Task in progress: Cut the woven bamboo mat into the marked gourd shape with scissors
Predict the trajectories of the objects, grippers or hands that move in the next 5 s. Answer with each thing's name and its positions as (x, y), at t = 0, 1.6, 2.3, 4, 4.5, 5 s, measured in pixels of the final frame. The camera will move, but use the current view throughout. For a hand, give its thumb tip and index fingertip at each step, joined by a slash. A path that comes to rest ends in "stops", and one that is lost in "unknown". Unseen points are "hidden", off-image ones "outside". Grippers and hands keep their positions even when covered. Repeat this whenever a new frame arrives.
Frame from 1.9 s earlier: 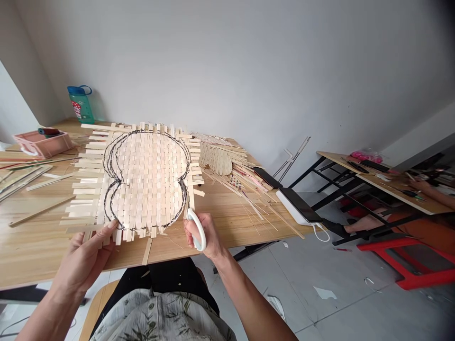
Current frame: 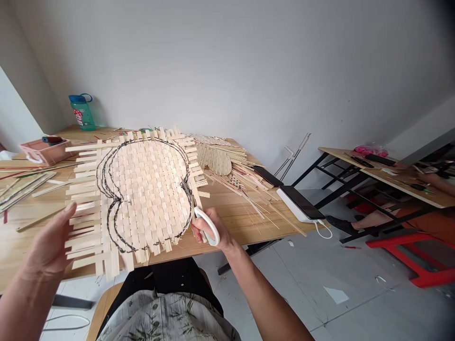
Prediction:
white-handled scissors: (201, 218) (198, 217) (198, 215) (188, 215) (191, 211) (193, 210)
left hand: (85, 204)/(84, 207) (107, 213)/(104, 209) (109, 212)/(107, 205) (106, 215)/(108, 209) (108, 214)/(106, 207) (110, 218)/(108, 210)
right hand: (189, 223)/(200, 231) (187, 224)/(194, 229) (186, 223)/(190, 228) (172, 217)/(176, 219) (178, 209)/(180, 221) (180, 206)/(183, 222)

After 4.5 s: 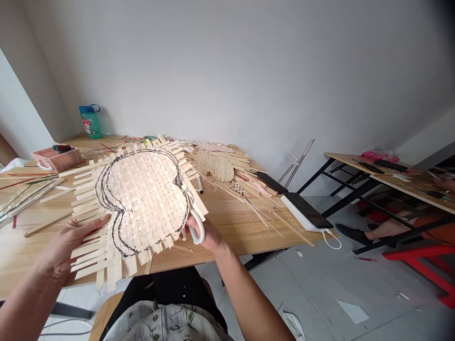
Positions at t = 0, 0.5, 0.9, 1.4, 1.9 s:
left hand: (112, 220)/(110, 214) (113, 224)/(112, 216) (115, 230)/(112, 215) (115, 224)/(113, 216) (116, 224)/(115, 219)

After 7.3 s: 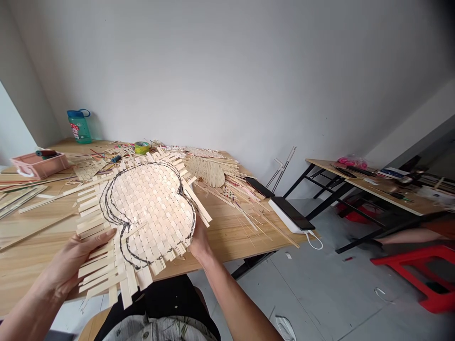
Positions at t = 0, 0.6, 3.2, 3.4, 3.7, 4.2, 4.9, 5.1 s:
woven bamboo mat with black gourd outline: (149, 209) (151, 213) hidden hidden (134, 202) (131, 200) (141, 212) (143, 214)
white-handled scissors: hidden hidden (195, 220) (191, 225) (202, 223) (212, 224) (192, 215) (189, 212)

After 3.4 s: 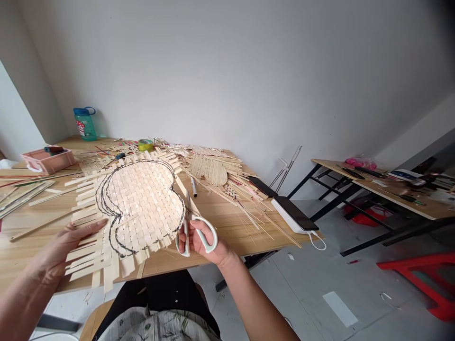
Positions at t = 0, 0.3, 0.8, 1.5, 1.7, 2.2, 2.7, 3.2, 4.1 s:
woven bamboo mat with black gourd outline: hidden (137, 198) (134, 196) (144, 207) (146, 209) stops
white-handled scissors: (192, 222) (203, 220) (213, 221) (193, 212) (191, 208) stops
right hand: (190, 220)/(182, 231) (204, 215)/(195, 226) (208, 220)/(203, 230) (186, 213)/(196, 227) (183, 206)/(196, 218) stops

